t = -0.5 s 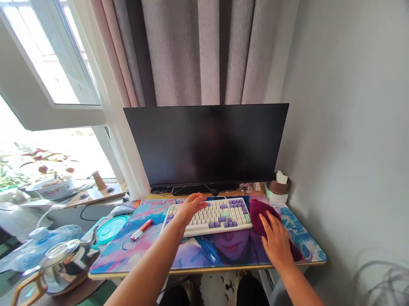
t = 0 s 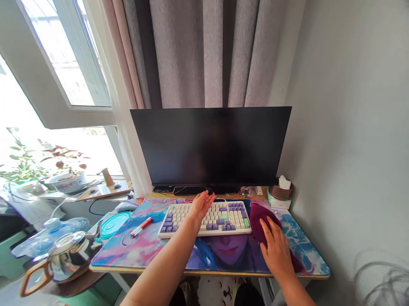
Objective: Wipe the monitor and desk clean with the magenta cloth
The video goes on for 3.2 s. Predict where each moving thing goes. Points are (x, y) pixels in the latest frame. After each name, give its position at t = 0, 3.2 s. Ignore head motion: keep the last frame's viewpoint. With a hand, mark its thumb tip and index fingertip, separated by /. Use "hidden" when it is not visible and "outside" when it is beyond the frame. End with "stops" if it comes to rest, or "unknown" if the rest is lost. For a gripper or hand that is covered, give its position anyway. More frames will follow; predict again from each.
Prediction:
magenta cloth: (265, 224) (178, 193)
right hand: (265, 240)/(261, 219) (177, 196)/(180, 191)

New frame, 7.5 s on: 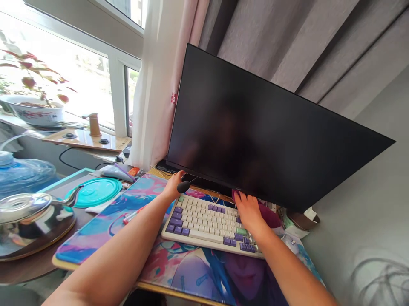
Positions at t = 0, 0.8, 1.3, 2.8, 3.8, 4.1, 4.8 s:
magenta cloth: (263, 213) (212, 187) (215, 188) (254, 202) (299, 255) (298, 257) (304, 260)
small black foam microphone: (183, 186) (185, 185) (184, 185) (179, 183) (183, 181) (196, 186) (225, 192)
left hand: (181, 182)/(185, 174) (185, 182)/(188, 176) (184, 184)/(191, 176) (184, 180)/(192, 175) (182, 185)/(186, 173) (198, 189)/(199, 177) (220, 197)/(222, 184)
right hand: (243, 205)/(234, 192) (190, 191)/(186, 188) (192, 190)/(188, 188) (241, 202)/(233, 200) (302, 271)/(303, 254) (298, 272)/(298, 251) (302, 274)/(298, 250)

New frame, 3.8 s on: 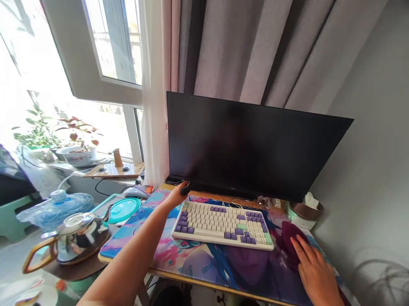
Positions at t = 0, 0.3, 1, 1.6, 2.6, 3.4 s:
magenta cloth: (295, 241) (334, 269) (375, 285) (371, 289) (365, 281) (338, 256)
small black foam microphone: (185, 190) (195, 191) (221, 193) stops
left hand: (186, 193)/(189, 183) (198, 194)/(199, 184) (218, 199)/(219, 187) (193, 221)/(192, 200) (231, 223)/(223, 207) (208, 206)/(206, 197)
right hand: (303, 257)/(294, 238) (301, 260)/(293, 237) (304, 261)/(294, 236) (301, 257)/(296, 238) (301, 257)/(296, 237) (284, 236)/(278, 223)

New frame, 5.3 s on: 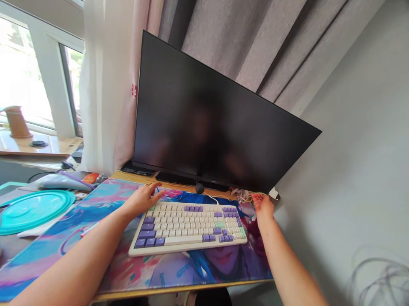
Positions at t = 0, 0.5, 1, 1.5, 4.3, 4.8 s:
magenta cloth: (257, 234) (257, 234) (257, 234) (257, 234) (185, 227) (151, 224)
tangled thin cables: (243, 196) (244, 196) (232, 195) hidden (236, 194) (236, 194)
left hand: (164, 190)/(163, 187) (164, 190)/(163, 186) (164, 190)/(163, 186) (152, 182)/(154, 180) (158, 181)/(158, 202) (158, 184)/(157, 201)
right hand: (263, 190)/(261, 193) (258, 190)/(258, 192) (236, 186)/(235, 186) (230, 196)/(226, 189) (180, 214)/(171, 203) (163, 220)/(150, 202)

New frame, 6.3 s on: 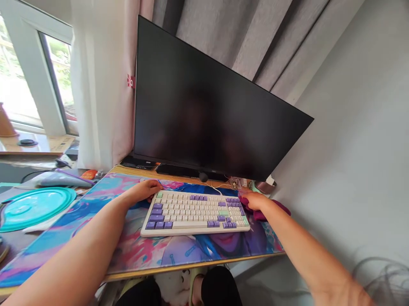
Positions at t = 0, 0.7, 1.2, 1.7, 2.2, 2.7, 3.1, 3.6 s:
magenta cloth: (263, 208) (250, 195) (257, 208) (275, 266) (246, 201) (240, 204) (248, 230) (242, 218)
right hand: (248, 207)/(240, 200) (228, 201)/(225, 204) (236, 213)/(232, 218) (261, 264)/(246, 271) (245, 199)/(243, 186) (245, 211)/(231, 195) (260, 246)/(235, 230) (248, 219)/(239, 198)

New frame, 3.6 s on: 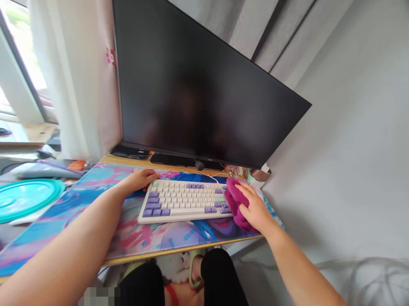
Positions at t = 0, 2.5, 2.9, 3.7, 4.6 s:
magenta cloth: (238, 203) (164, 221) (159, 220) (223, 226) (249, 232)
left hand: (164, 176)/(157, 181) (153, 157)/(157, 174) (156, 160)/(159, 175) (158, 166)/(158, 177) (157, 165)/(159, 177)
right hand: (244, 203)/(235, 184) (110, 255)/(119, 242) (119, 247)/(120, 228) (219, 240)/(202, 219) (249, 224)/(240, 205)

